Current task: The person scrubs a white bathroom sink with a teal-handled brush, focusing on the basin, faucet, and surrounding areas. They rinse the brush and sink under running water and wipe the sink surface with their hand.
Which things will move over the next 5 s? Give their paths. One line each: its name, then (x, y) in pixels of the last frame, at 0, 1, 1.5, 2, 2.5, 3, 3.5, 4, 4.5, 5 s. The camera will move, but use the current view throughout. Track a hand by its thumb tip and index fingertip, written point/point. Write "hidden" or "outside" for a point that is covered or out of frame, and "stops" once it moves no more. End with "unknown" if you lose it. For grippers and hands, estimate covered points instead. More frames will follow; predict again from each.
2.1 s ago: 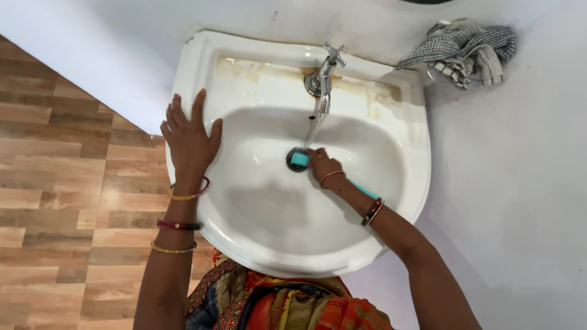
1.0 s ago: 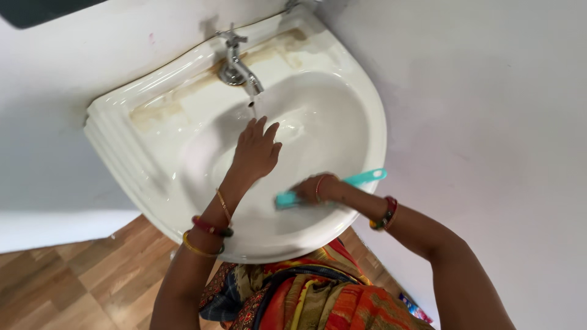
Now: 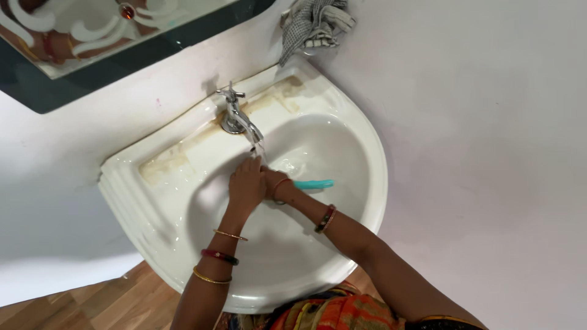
teal scrub brush: (293, 184) (322, 148) (327, 101) (317, 98) (328, 95) (336, 101) (343, 114) (313, 101) (325, 100) (322, 109)
left hand: (262, 176)/(258, 160) (264, 168)/(249, 147) (266, 167)/(246, 142) (264, 169)/(241, 140) (264, 172)/(242, 142) (264, 174)/(246, 143) stops
right hand: (261, 188)/(259, 178) (301, 130)/(305, 115) (298, 105)/(300, 97) (286, 101)/(293, 93) (297, 98)/(301, 86) (307, 98)/(310, 93) (318, 120)/(316, 102) (285, 105)/(289, 101) (297, 102)/(301, 96) (299, 115)/(296, 97)

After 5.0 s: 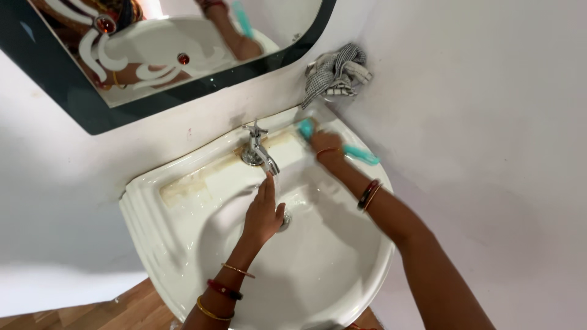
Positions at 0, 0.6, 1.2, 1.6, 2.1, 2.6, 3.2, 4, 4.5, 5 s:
teal scrub brush: (338, 145) (319, 198) (315, 195) (319, 188) (320, 184) (324, 183) (324, 180) (346, 174) (333, 178) (331, 175)
left hand: (283, 207)/(267, 174) (270, 185)/(259, 171) (275, 140)/(257, 116) (278, 130)/(270, 132) (267, 142)/(272, 119) (265, 145)/(260, 121) (271, 193)/(273, 191) (279, 170)/(281, 184) (294, 162)/(279, 142) (280, 127)/(265, 125)
right hand: (316, 148)/(315, 132) (291, 182)/(292, 171) (302, 187)/(303, 172) (315, 180)/(311, 159) (317, 174)/(310, 158) (321, 170)/(316, 156) (321, 166)/(316, 155) (325, 160)/(321, 160) (321, 167)/(327, 158) (316, 171)/(322, 161)

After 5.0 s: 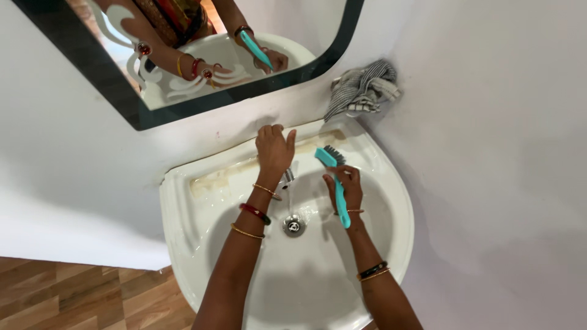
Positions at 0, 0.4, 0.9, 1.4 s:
teal scrub brush: (338, 186) (342, 180) (372, 148) (363, 150)
chrome cross-shaped tap handle: (276, 133) (279, 134) (288, 135) (288, 135)
left hand: (293, 134)/(282, 131) (283, 140)/(289, 136) (297, 185)/(280, 160) (301, 201)/(289, 180)
right hand: (323, 180)/(330, 171) (325, 180)/(333, 170) (359, 140)/(360, 144) (353, 142)/(349, 150)

